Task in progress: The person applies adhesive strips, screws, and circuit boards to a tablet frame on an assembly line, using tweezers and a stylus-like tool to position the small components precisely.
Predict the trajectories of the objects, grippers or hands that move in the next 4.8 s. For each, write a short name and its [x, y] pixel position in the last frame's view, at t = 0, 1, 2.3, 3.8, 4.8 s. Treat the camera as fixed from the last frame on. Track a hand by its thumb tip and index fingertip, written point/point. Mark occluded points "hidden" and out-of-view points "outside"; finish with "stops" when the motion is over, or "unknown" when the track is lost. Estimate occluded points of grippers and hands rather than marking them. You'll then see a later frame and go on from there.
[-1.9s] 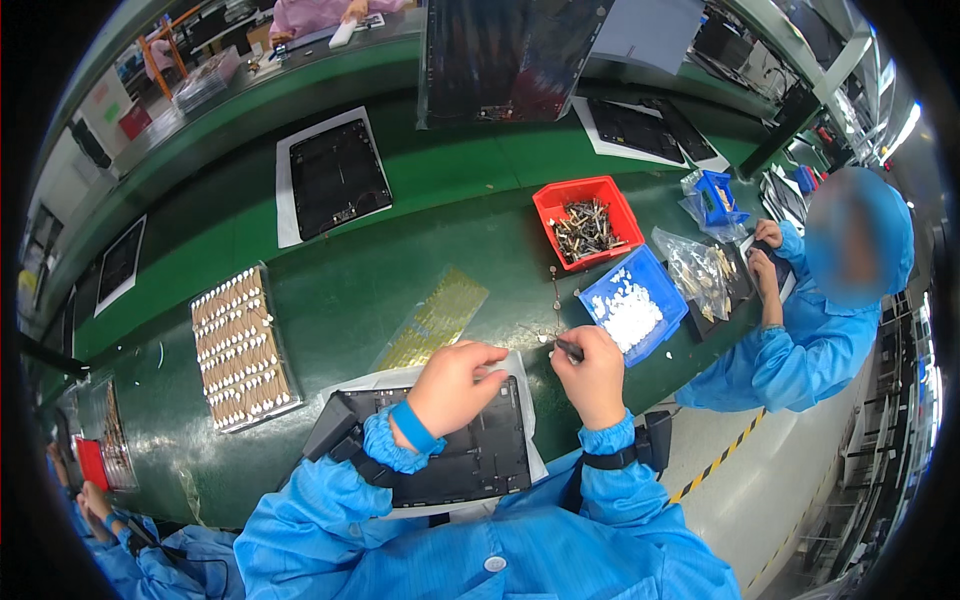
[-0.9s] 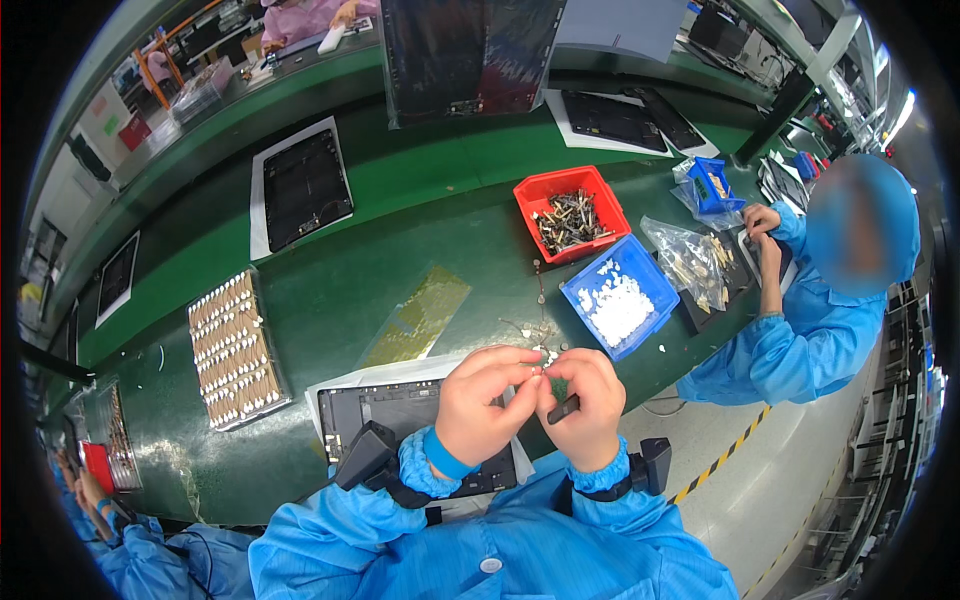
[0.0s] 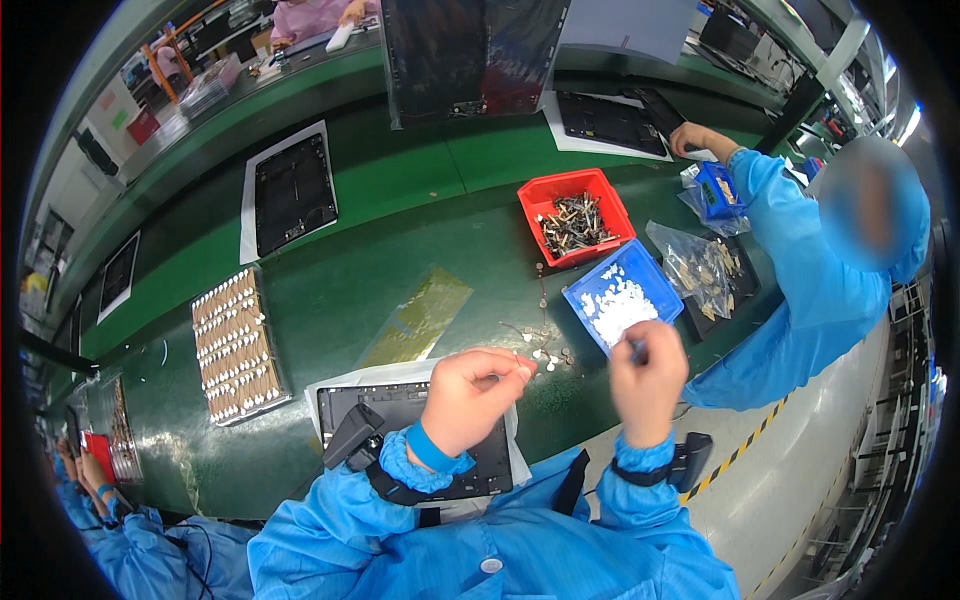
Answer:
black tweezers: [638, 351] [491, 491] [474, 321] [495, 401] [491, 405]
small round wired component: [621, 336] [471, 488] hidden hidden hidden
left hand: [523, 377]/[529, 378] [395, 383]/[388, 354] [410, 402]/[412, 369] [407, 422]/[420, 397] [405, 419]/[423, 391]
right hand: [621, 354]/[627, 343] [480, 495]/[477, 487] [450, 337]/[451, 318] [471, 402]/[490, 395] [464, 403]/[483, 397]

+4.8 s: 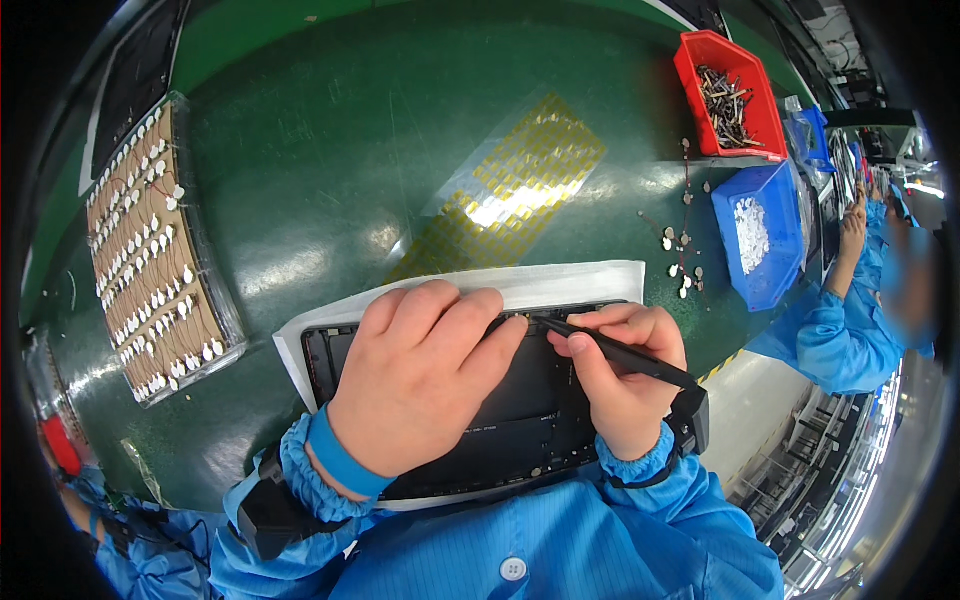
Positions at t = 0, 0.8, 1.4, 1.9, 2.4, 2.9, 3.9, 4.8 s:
black tweezers: [618, 352] [649, 376] [507, 363] [600, 181] [640, 88] [754, 102] [812, 308] [622, 260]
black tablet frame with white liner: [473, 408] [487, 416] outside outside stops
black tablet frame with white liner: [694, 0] [694, 0] [694, 0] [694, 0] outside outside [489, 417] [481, 401]
left hand: [463, 365]/[506, 322] [402, 340]/[410, 327] outside/[199, 5] outside outside outside [594, 291]/[579, 268] [480, 256]/[487, 234]
right hand: [568, 341]/[603, 336] [602, 360]/[641, 351] [540, 315]/[520, 287] [616, 216]/[609, 177] [663, 108]/[665, 108] [748, 116]/[762, 107] [791, 282]/[800, 273] [595, 266]/[599, 258]

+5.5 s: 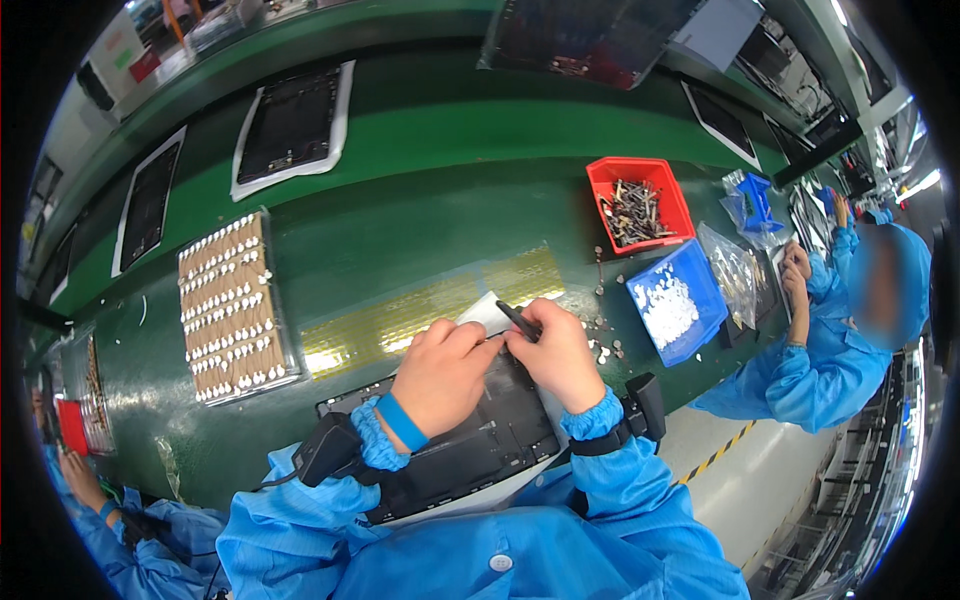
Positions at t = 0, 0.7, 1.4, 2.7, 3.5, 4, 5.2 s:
black tweezers: [518, 319] [573, 313] [633, 366] [574, 440] [527, 459] [581, 301] [558, 311]
small round wired component: hidden hidden [591, 370] [535, 432] [507, 467] hidden hidden
left hand: [477, 371]/[501, 344] [478, 372]/[497, 347] [580, 375]/[581, 371] [501, 402]/[506, 382] [424, 348]/[424, 315] [470, 364]/[484, 328] [472, 379]/[480, 362]
right hand: [512, 331]/[525, 328] [586, 323]/[586, 320] [596, 380]/[603, 367] [544, 442]/[544, 431] [524, 456]/[528, 450] [534, 310]/[543, 293] [521, 313]/[537, 306]

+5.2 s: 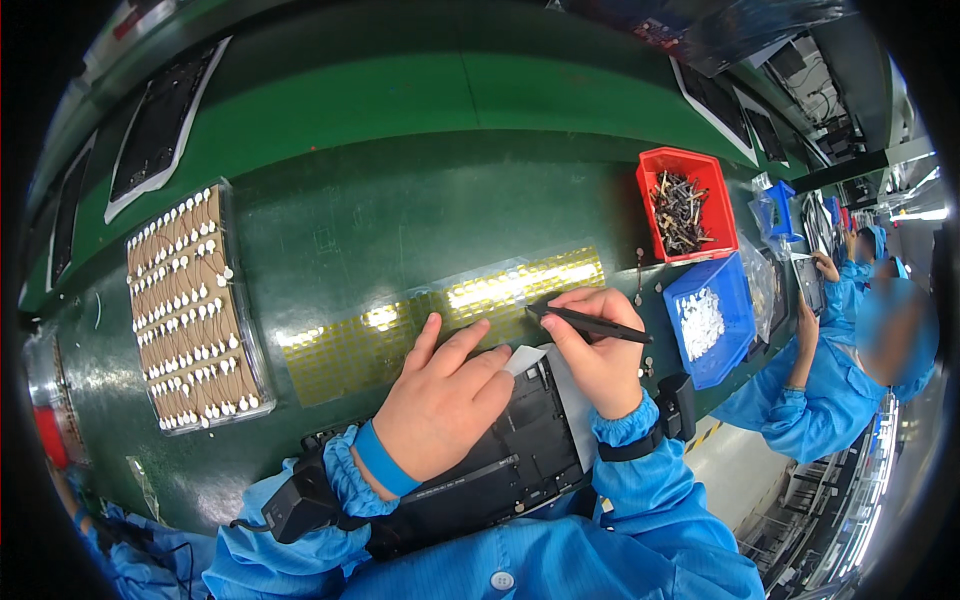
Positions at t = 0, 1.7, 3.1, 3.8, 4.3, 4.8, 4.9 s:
black tweezers: [593, 324] [538, 394] [619, 344] [587, 356] [587, 403] [632, 404] [666, 389]
black tablet frame with white liner: [465, 457] [465, 457] [476, 451] [311, 71] [284, 60] stops
small round wired component: hidden hidden hidden hidden [598, 348] [623, 368] [638, 363]
left hand: [489, 402]/[498, 382] [425, 419]/[442, 405] [393, 391]/[378, 382] [218, 104]/[210, 97] [562, 327]/[558, 309] [611, 371]/[610, 352] [620, 363]/[620, 344]
right hand: [547, 323]/[568, 315] [489, 404]/[509, 388] [617, 352]/[621, 343] [572, 349]/[588, 344] [590, 368]/[611, 373] [626, 380]/[651, 383] [652, 375]/[676, 374]

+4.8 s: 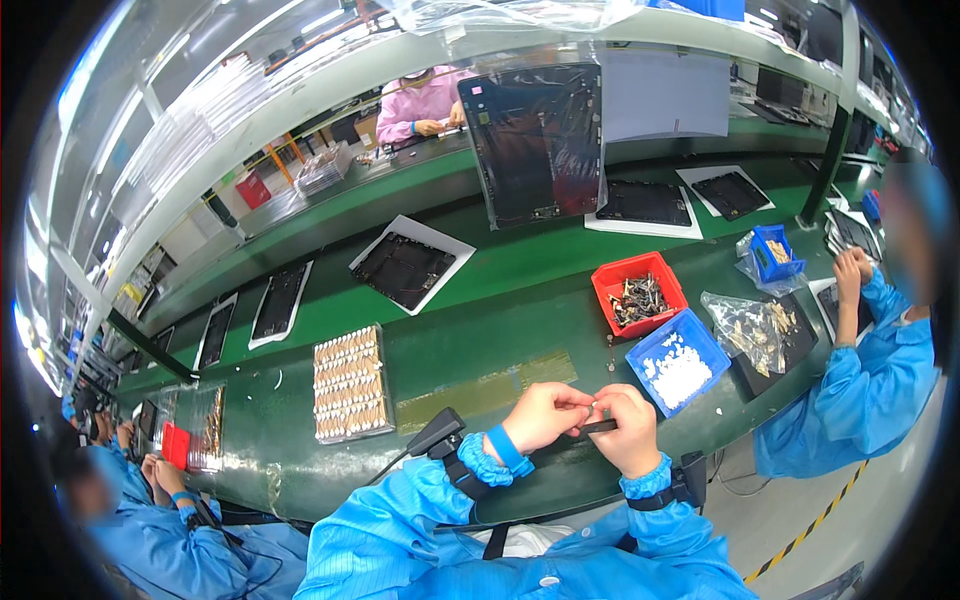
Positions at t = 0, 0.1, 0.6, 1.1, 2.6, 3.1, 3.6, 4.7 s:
black tweezers: [597, 427] [626, 416] [648, 425] [610, 438] [678, 419] [606, 481] [554, 516] [631, 286]
black tablet frame with white liner: [645, 202] [645, 202] [645, 202] [645, 202] [383, 323] [502, 485] stops
small round wired component: [591, 406] [604, 403] [621, 411] [579, 424] [640, 399] [575, 483] [545, 523] hidden
left hand: [585, 411]/[590, 402] [592, 406]/[599, 397] [616, 410]/[624, 406] [537, 264]/[542, 257] [363, 261]/[364, 234] [554, 431]/[552, 415] [511, 441]/[507, 422] [515, 451]/[507, 435]
right hand: [593, 413]/[603, 409] [614, 408]/[626, 402] [625, 422]/[628, 409] [582, 431]/[585, 423] [643, 405]/[646, 401] [583, 482]/[585, 479] [552, 522]/[557, 516] [639, 300]/[643, 291]

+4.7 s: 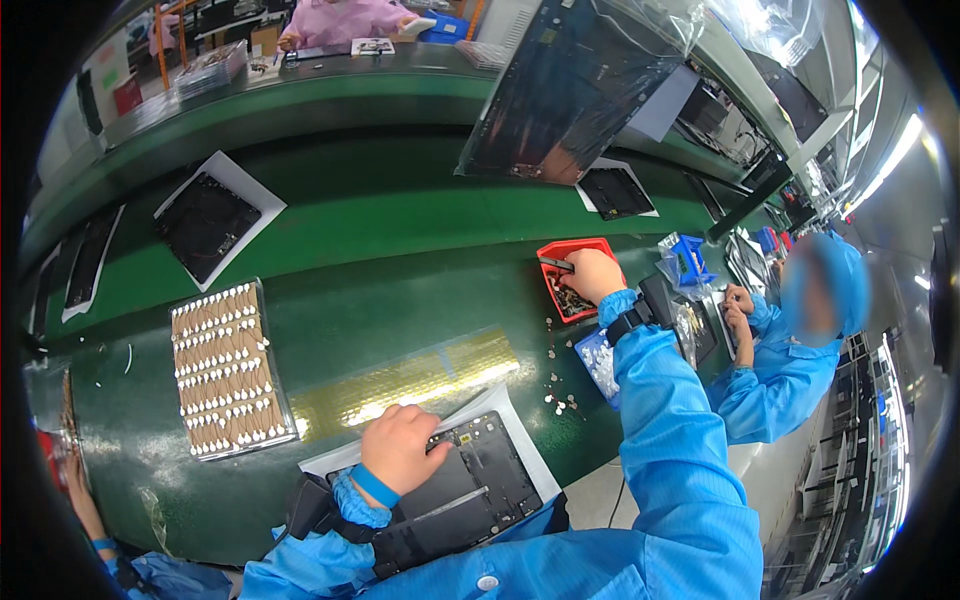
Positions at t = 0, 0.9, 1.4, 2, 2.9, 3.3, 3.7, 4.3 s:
black tweezers: [558, 264] [507, 393] [505, 389] [509, 385] [512, 386] [511, 387] [543, 388] [493, 444]
left hand: [446, 447]/[434, 430] [447, 443]/[435, 424] [446, 443]/[436, 430] [450, 450]/[450, 415] [449, 453]/[448, 417] unknown
right hand: [565, 280]/[569, 271] [502, 413]/[503, 409] [499, 410]/[505, 400] [478, 393]/[489, 378] [478, 391]/[493, 386] [478, 391]/[492, 386] [508, 395]/[525, 388] [463, 451]/[483, 443]

